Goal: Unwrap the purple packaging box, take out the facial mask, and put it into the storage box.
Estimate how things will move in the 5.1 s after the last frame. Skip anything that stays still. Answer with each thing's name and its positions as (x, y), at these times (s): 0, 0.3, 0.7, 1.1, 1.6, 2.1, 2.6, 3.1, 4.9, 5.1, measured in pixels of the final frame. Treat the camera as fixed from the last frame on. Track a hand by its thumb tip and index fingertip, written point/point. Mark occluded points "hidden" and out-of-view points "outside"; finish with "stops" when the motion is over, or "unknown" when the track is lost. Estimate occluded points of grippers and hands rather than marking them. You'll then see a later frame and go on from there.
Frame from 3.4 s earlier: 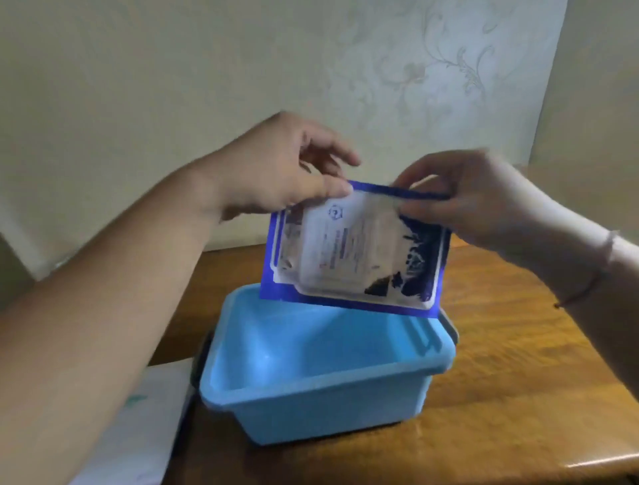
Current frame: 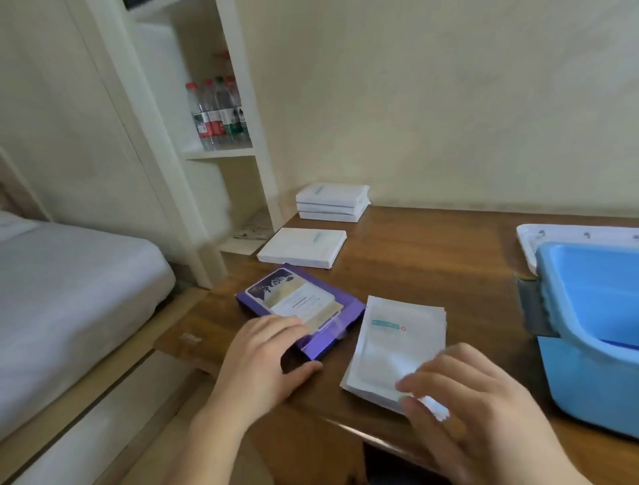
purple mask packaging box: (300, 308) (294, 305) (288, 299) (289, 299) (287, 297) (290, 301) (271, 298) stops
purple facial mask sachet: hidden hidden hidden hidden (300, 337) (316, 357) (403, 265) outside outside outside
left hand: (326, 363)/(310, 330) (289, 325)/(284, 334) (256, 302)/(257, 312) (247, 294)/(247, 305) (255, 304)/(254, 318) (270, 325)/(273, 336) (392, 266)/(377, 246) (559, 150)/(525, 111) (605, 314)/outside (547, 229)/(581, 226)
right hand: (397, 412)/(391, 402) (333, 357)/(340, 370) (308, 328)/(296, 310) (302, 325)/(295, 306) (338, 358)/(342, 362) (345, 384)/(360, 375) (449, 201)/(470, 137) outside outside outside

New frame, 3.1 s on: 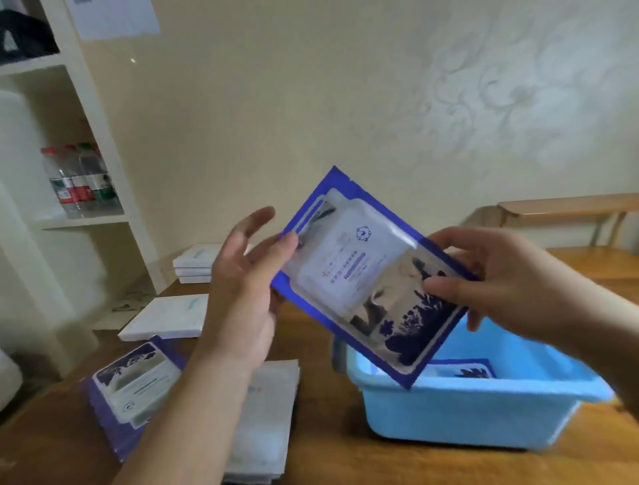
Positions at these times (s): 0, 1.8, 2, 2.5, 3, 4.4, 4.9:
purple mask packaging box: (135, 390) (135, 390) (135, 390) (164, 388) (158, 370) (155, 381) (149, 379)
purple facial mask sachet: (373, 277) (438, 369) stops
purple facial mask sachet: hidden hidden hidden hidden hidden (131, 415) (133, 449)
left hand: (296, 240)/(285, 208) (395, 343)/(420, 366) (324, 290)/(341, 285) (159, 458)/(149, 427) (70, 382)/(84, 388) (67, 390)/(91, 392) (104, 415)/(115, 419)
right hand: (420, 282)/(412, 265) (498, 384)/(454, 377) (422, 263)/(406, 268) (185, 416)/(184, 427) (170, 418)/(145, 412) (158, 430)/(144, 427) (151, 453)/(164, 462)

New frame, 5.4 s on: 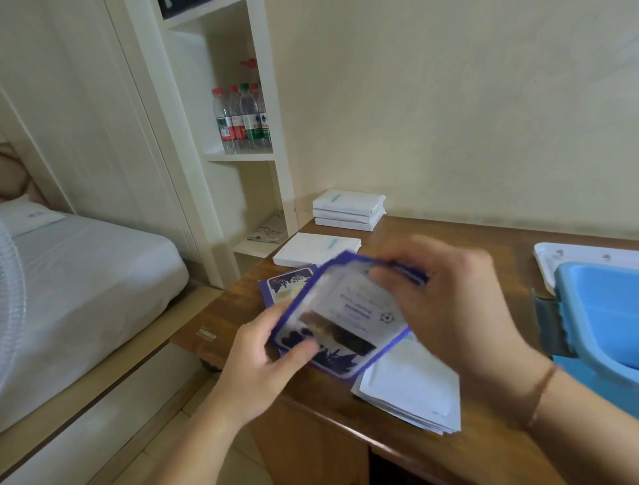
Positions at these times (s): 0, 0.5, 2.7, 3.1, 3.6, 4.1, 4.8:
purple mask packaging box: (286, 292) (286, 292) (286, 292) (286, 292) (305, 312) (310, 300) (310, 306)
purple facial mask sachet: (346, 315) (464, 203) outside stops
left hand: (316, 336)/(313, 304) (434, 243)/(433, 222) outside (378, 304)/(389, 292) (309, 364)/(298, 342) (278, 292)/(281, 297) (285, 298)/(286, 304)
right hand: (379, 264)/(374, 265) (520, 259)/(504, 248) outside (481, 288)/(471, 291) (357, 336)/(344, 339) (329, 343)/(314, 331) (333, 338)/(327, 347)

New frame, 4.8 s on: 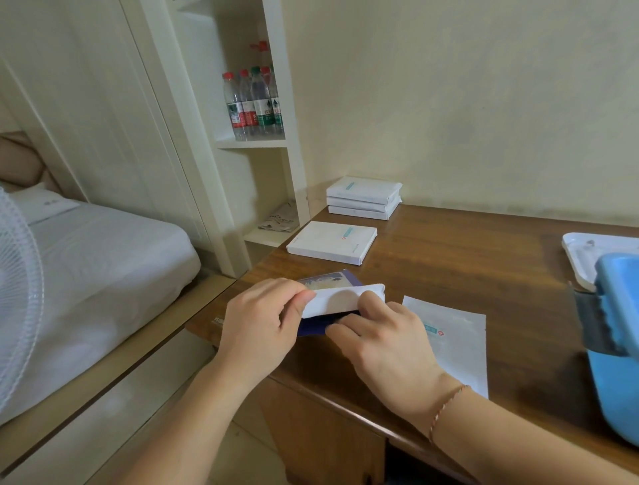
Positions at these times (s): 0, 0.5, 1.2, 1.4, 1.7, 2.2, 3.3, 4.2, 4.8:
purple mask packaging box: (332, 297) (334, 289) (480, 296) (480, 296) (480, 296) (480, 296) (480, 296) (337, 297) (338, 292)
purple facial mask sachet: (321, 325) (338, 351) (414, 240) (481, 207) outside outside outside hidden hidden
left hand: (305, 289)/(305, 295) (319, 306)/(314, 314) (390, 212)/(387, 195) (456, 176)/(443, 156) outside outside outside (330, 346)/(322, 328) (304, 276)/(307, 287)
right hand: (354, 330)/(347, 340) (343, 375)/(352, 380) (483, 187)/(513, 140) (536, 250)/(527, 240) outside outside outside (389, 333)/(378, 341) (372, 349)/(347, 320)

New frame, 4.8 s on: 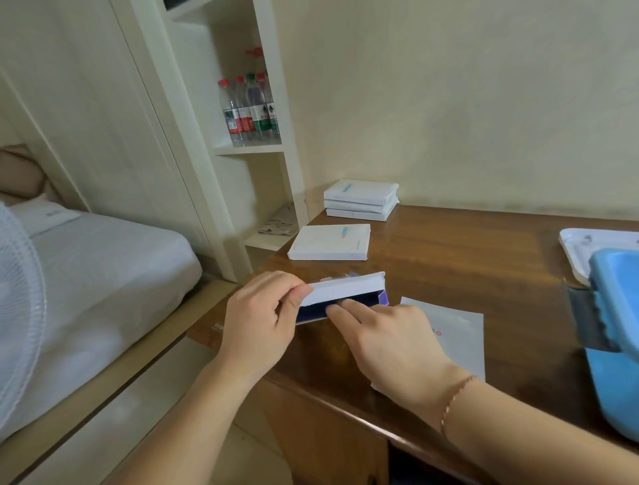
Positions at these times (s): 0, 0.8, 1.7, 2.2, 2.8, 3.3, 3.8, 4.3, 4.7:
purple facial mask sachet: hidden (332, 348) (391, 291) (469, 227) outside outside outside outside outside
left hand: (299, 281)/(303, 291) (314, 309)/(314, 315) (382, 275)/(379, 266) (444, 206)/(448, 189) outside outside outside outside outside
right hand: (370, 350)/(344, 322) (353, 357)/(356, 368) (417, 208)/(418, 196) (532, 257)/(534, 267) outside outside outside outside outside

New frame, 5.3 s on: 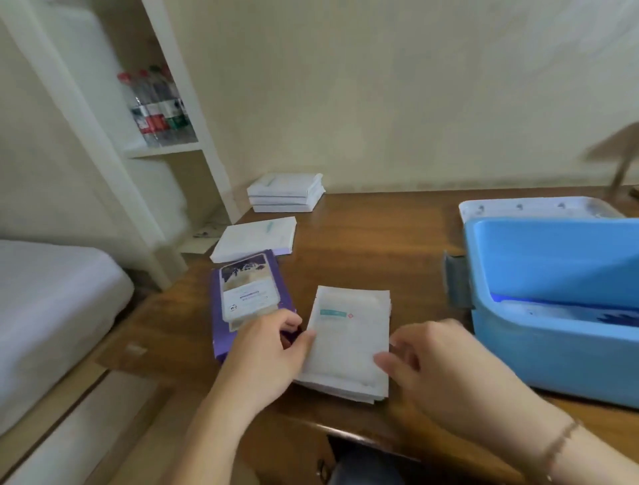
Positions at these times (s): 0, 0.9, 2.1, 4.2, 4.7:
stack of white mask sachets: (347, 340) (344, 314) (425, 177) (567, 319) (572, 311)
left hand: (314, 326)/(308, 316) (327, 317)/(315, 288) (427, 169)/(395, 164) (517, 322)/(534, 298) (579, 275)/(586, 213)
right hand: (367, 348)/(399, 369) (361, 311)/(375, 284) (454, 235)/(454, 190) (624, 349)/(610, 326) (594, 295)/(587, 242)

